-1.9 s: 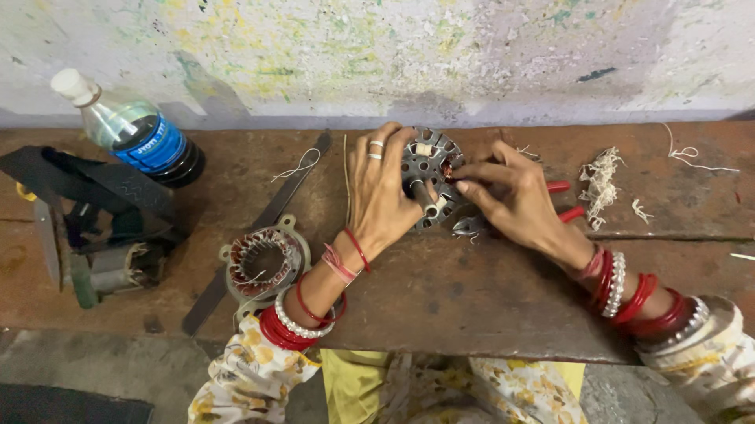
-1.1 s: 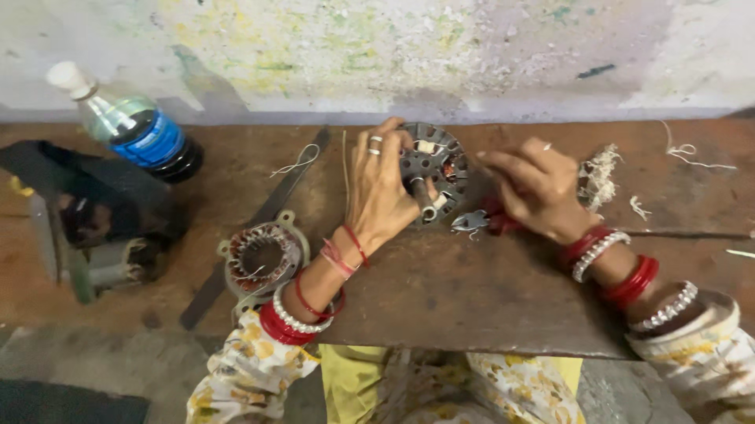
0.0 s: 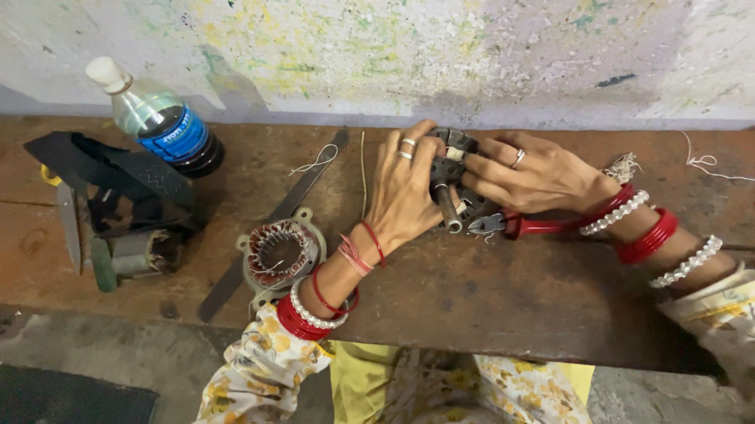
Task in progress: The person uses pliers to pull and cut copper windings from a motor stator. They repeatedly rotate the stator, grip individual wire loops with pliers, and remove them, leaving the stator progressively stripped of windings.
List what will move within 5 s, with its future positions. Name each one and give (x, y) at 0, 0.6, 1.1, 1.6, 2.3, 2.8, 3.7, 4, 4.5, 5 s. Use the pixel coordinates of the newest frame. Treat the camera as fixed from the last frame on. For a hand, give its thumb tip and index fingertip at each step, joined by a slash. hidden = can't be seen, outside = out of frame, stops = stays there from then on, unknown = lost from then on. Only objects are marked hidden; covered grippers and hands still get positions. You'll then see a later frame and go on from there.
red-handled pliers: (517, 223) (517, 223) (517, 223) (523, 218) (544, 160) (523, 152) (524, 148) (529, 140) (536, 155) (526, 184)
left hand: (451, 187)/(438, 149) (452, 189)/(437, 148) (449, 187)/(434, 148) (441, 183)/(430, 146) (435, 176)/(426, 143) (439, 176)/(428, 142) (447, 180)/(435, 152) (443, 179)/(427, 147) (428, 177)/(420, 143) (454, 190)/(438, 141)
right hand: (492, 186)/(468, 169) (490, 171)/(495, 135) (482, 166)/(482, 132) (580, 229)/(529, 192) (542, 174)/(554, 121) (524, 148)/(517, 109) (524, 141)/(533, 135) (550, 165)/(516, 125) (537, 148)/(539, 116) (550, 206)/(532, 167)

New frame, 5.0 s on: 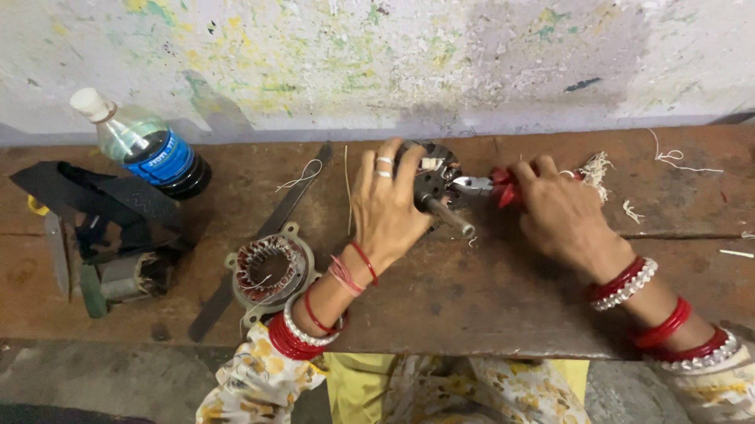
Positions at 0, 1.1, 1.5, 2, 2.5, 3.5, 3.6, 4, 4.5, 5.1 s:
red-handled pliers: (507, 187) (498, 195) (504, 193) (515, 210) (508, 206) stops
left hand: (440, 197)/(420, 151) (438, 199)/(426, 158) (440, 197)/(427, 162) (413, 186)/(396, 146) (418, 187)/(402, 152) (425, 193)/(408, 160) (425, 194)/(409, 161) (424, 195)/(410, 162) (428, 194)/(412, 161) (434, 194)/(413, 159)
right hand: (534, 207)/(514, 170) (510, 215)/(510, 175) (513, 204)/(504, 176) (510, 219)/(517, 193) (465, 208)/(458, 184) (460, 185)/(449, 159) (464, 180)/(447, 160) (474, 179)/(449, 163) (466, 182)/(461, 141) (440, 191)/(448, 145)

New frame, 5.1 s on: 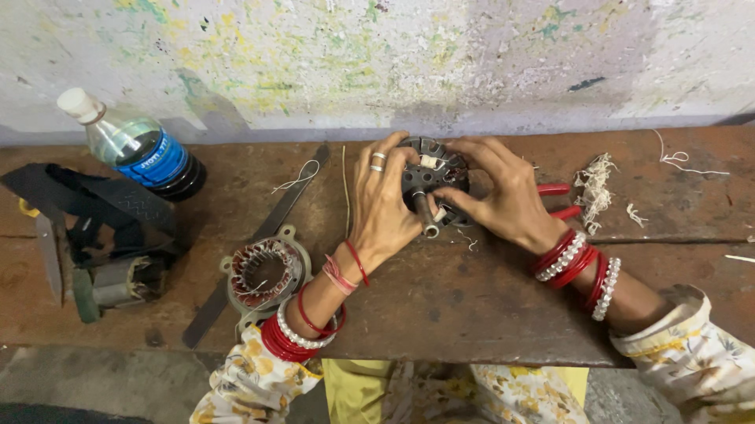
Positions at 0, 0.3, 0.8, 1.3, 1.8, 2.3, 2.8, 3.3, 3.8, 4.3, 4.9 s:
round slotted stator with shaft: (429, 181) (429, 183) (431, 185) (431, 186) (421, 183) (422, 184) (424, 184) (416, 185) stops
left hand: (434, 194)/(412, 159) (431, 196)/(411, 163) (427, 196)/(415, 164) (432, 196)/(418, 163) (416, 188)/(403, 152) (417, 192)/(403, 155) (420, 190)/(404, 155) (412, 189)/(400, 154) (417, 188)/(399, 154) (416, 193)/(391, 155) (424, 193)/(403, 154)
right hand: (439, 192)/(448, 144) (451, 185)/(454, 160) (462, 161)/(465, 135) (443, 187)/(453, 137) (480, 164)/(478, 164) (443, 201)/(455, 176) (455, 199)/(452, 188) (465, 201)/(446, 181) (467, 205)/(444, 188) (473, 186)/(480, 178) (549, 217)/(529, 171)

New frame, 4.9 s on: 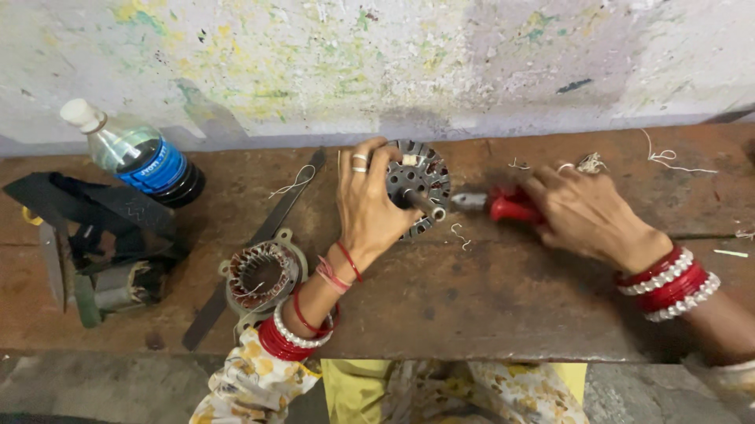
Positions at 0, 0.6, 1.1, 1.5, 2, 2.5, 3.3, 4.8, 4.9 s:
round slotted stator with shaft: (412, 188) (422, 185) (428, 182) (430, 183) (429, 181) (435, 186) (403, 188) (413, 187) (413, 188)
red-handled pliers: (510, 206) (490, 197) (474, 205) (479, 202) (480, 200) (484, 202) (507, 207) (516, 225) (516, 225)
left hand: (420, 196)/(397, 157) (429, 203)/(415, 153) (432, 217)/(428, 160) (441, 223)/(437, 161) (441, 218)/(432, 162) (431, 214)/(434, 168) (414, 194)/(387, 154) (412, 201)/(395, 167) (411, 195)/(397, 167)
right hand: (544, 218)/(523, 172) (505, 231)/(518, 170) (497, 237)/(515, 183) (499, 238)/(526, 178) (516, 220)/(508, 171) (489, 210)/(490, 173) (543, 226)/(523, 190) (499, 199)/(502, 157) (484, 188)/(478, 153)

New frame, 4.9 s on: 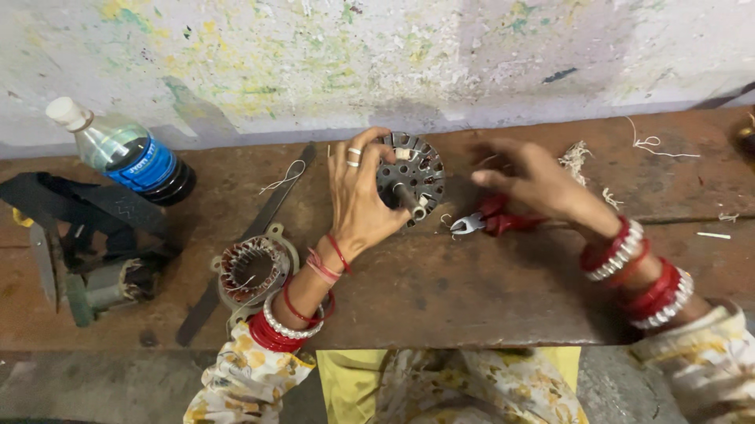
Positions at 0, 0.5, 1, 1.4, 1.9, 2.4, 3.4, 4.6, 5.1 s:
round slotted stator with shaft: (405, 181) (410, 183) (416, 186) (416, 195) (416, 228) (426, 191) (415, 185) stops
red-handled pliers: (500, 218) (500, 218) (500, 218) (500, 218) (500, 218) (500, 218) (500, 218) (556, 216) (561, 151)
left hand: (403, 189)/(388, 161) (411, 199)/(398, 164) (416, 203)/(404, 169) (411, 181)/(392, 163) (406, 174)/(420, 164) (362, 148)/(402, 149) (403, 173)/(395, 167) (414, 176)/(410, 155) (416, 177)/(411, 154)
right hand: (475, 180)/(469, 146) (443, 191)/(445, 179) (438, 195)/(446, 177) (474, 182)/(459, 163) (436, 230)/(441, 184) (437, 177)/(461, 142) (527, 143)/(533, 141) (558, 217)/(536, 188) (587, 152)/(566, 137)

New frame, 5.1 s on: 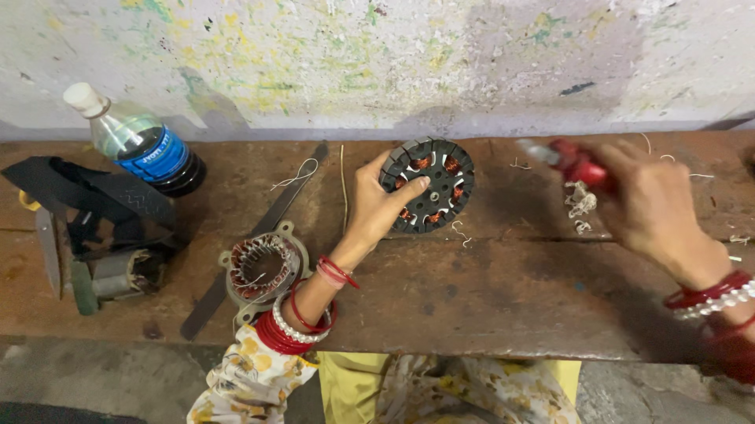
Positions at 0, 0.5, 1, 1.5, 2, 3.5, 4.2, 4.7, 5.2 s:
round slotted stator with shaft: (428, 186) (431, 186) (431, 187) (436, 188) (433, 186) (436, 185) (445, 179) (439, 177) (431, 183)
red-handled pliers: (576, 164) (518, 155) (513, 159) (509, 138) (510, 148) (514, 151) (491, 147) (508, 149) (513, 157)
left hand: (426, 181)/(421, 158) (428, 180)/(424, 155) (425, 182)/(422, 154) (433, 181)/(426, 155) (439, 177)/(429, 151) (426, 156)/(423, 161) (440, 146)/(421, 135) (440, 144)/(420, 130) (425, 153)/(428, 157)
right hand: (597, 165)/(577, 149) (578, 174)/(526, 117) (572, 174)/(522, 126) (576, 120)/(532, 111) (556, 145)/(526, 143) (551, 157)/(530, 156) (517, 150)/(523, 149) (543, 144)/(542, 139) (513, 151)/(507, 137)

